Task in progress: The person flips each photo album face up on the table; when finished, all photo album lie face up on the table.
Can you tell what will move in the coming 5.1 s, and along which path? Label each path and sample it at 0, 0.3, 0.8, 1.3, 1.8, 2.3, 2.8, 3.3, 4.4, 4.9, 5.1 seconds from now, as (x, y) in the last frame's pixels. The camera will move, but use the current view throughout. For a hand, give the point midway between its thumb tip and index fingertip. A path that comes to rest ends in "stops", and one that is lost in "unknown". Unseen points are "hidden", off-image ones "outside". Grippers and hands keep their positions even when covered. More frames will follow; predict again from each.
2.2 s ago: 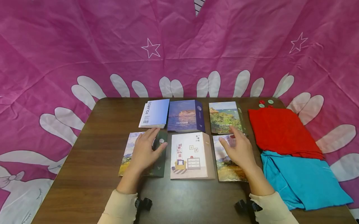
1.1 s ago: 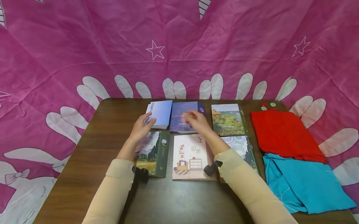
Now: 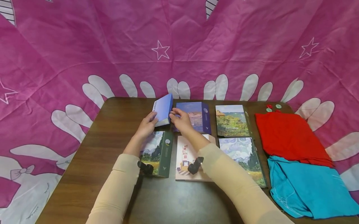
small light blue Polaroid album: (163, 110) (166, 110) (166, 108) (158, 111) (159, 115) stops
purple seascape photo album: (192, 117) (192, 117) (192, 117) (192, 117) (192, 117) (192, 117) (192, 117) (192, 118) (209, 111) (191, 111) (194, 114)
left hand: (155, 115) (159, 113) (161, 108) (144, 110) (146, 112) (160, 110) (172, 111) (182, 116) (204, 113) (185, 103) (182, 108)
right hand: (169, 111) (170, 110) (167, 107) (157, 120) (163, 117) (187, 108) (202, 107) (205, 115) (216, 105) (199, 111) (198, 114)

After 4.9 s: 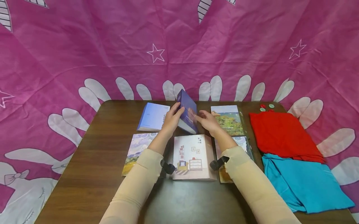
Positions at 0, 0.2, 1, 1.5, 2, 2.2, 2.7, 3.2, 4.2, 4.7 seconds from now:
purple seascape photo album: (187, 112) (190, 115) (191, 119) stops
green coastal landscape photo album: (228, 120) (228, 120) (228, 120) (228, 120) (229, 120) (230, 118) (241, 115) (227, 113) (230, 121) (230, 121)
left hand: (181, 104) (178, 109) (190, 108) (214, 114) (219, 122) (224, 125) (236, 121) (224, 107) (213, 114) (202, 116)
right hand: (194, 112) (194, 114) (211, 110) (230, 108) (241, 120) (242, 118) (255, 106) (238, 105) (239, 117) (229, 114)

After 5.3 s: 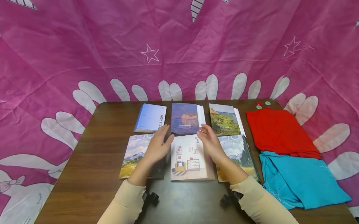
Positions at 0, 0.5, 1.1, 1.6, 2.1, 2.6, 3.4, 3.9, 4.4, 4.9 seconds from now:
wheat field painting photo album: (144, 156) (144, 156) (145, 155) (150, 156) (164, 150) (151, 149) (142, 154) stops
left hand: (170, 130) (148, 140) (134, 149) (140, 150) (153, 147) (141, 140) (124, 149) (133, 144) (155, 139) (176, 148)
right hand: (198, 128) (179, 141) (156, 155) (167, 148) (174, 138) (159, 143) (156, 149) (164, 146) (192, 135) (205, 143)

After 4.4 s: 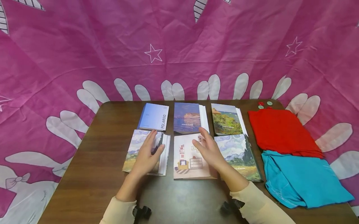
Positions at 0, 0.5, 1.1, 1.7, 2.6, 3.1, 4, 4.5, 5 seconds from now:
pale pink illustrated photo album: (195, 156) (194, 155) (193, 153) (210, 149) (193, 152) (190, 153) stops
wheat field painting photo album: (237, 157) (237, 157) (237, 157) (237, 157) (237, 157) (237, 157) (237, 157) (237, 156) (247, 155)
left hand: (159, 138) (178, 146) (186, 150) (200, 144) (180, 145) (175, 143) (213, 144) (228, 156) (239, 158)
right hand: (195, 134) (208, 142) (209, 144) (217, 137) (201, 143) (201, 143) (234, 138) (249, 146) (262, 141)

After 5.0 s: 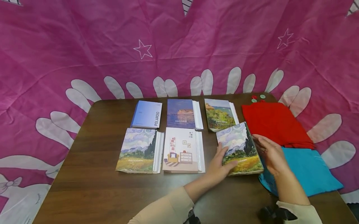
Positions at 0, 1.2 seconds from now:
wheat field painting photo album: (240, 149) (228, 153)
left hand: (232, 153) (213, 147)
right hand: (254, 135) (237, 140)

